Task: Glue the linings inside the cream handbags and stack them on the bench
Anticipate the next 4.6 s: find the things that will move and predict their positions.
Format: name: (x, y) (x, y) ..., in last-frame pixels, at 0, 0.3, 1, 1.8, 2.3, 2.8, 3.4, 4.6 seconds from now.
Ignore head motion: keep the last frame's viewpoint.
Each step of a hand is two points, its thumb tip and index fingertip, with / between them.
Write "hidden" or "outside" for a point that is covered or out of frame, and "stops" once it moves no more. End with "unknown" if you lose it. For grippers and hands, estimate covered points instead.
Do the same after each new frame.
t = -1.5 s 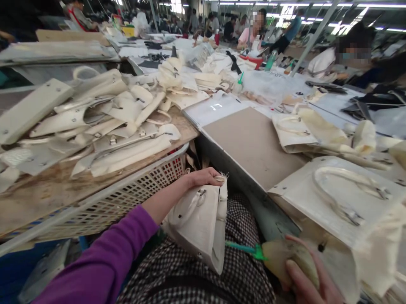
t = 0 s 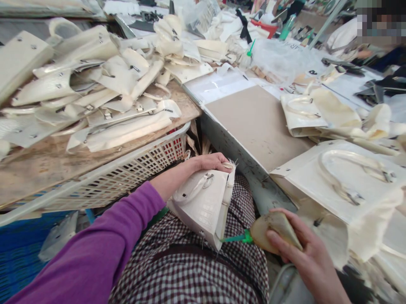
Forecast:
cream handbag with lining: (204, 205) (204, 204) (204, 203) (204, 202) (205, 201) (202, 190) (193, 193) (192, 207)
glue bottle with green nozzle: (271, 233) (276, 222) (275, 240) (272, 235) (276, 230) (288, 239) (269, 232) (268, 240)
left hand: (232, 176)/(226, 175) (232, 177)/(225, 175) (233, 177)/(225, 176) (234, 177)/(225, 175) (234, 176)/(224, 175) (213, 171)/(217, 175) (198, 184)/(204, 186) (196, 211)/(203, 214)
right hand: (269, 229)/(271, 214) (274, 221)/(280, 207) (274, 234)/(276, 220) (271, 231)/(273, 217) (273, 230)/(279, 215) (288, 235)/(288, 226) (270, 229)/(277, 222) (268, 237)/(274, 230)

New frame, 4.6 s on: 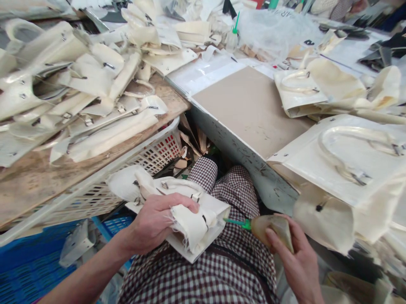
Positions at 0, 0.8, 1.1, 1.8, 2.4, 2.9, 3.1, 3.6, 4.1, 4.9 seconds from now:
glue bottle with green nozzle: (269, 231) (274, 231) (270, 228) (271, 235) (267, 257) (274, 249) (269, 257) (271, 249) (272, 244) (273, 240)
left hand: (185, 213)/(194, 214) (184, 224)/(194, 224) (185, 225)/(195, 225) (184, 228)/(194, 226) (185, 229)/(196, 226) (188, 226)/(197, 226) (188, 226)/(198, 226) (189, 225)/(198, 224) (188, 228)/(199, 225) (189, 223)/(199, 224)
right hand: (268, 228)/(275, 218) (272, 229)/(281, 219) (268, 228)/(279, 216) (271, 230)/(278, 222) (269, 249)/(264, 239) (274, 242)/(278, 234) (271, 247)/(270, 237) (271, 244)/(274, 234) (274, 239)/(279, 232) (271, 239)/(280, 228)

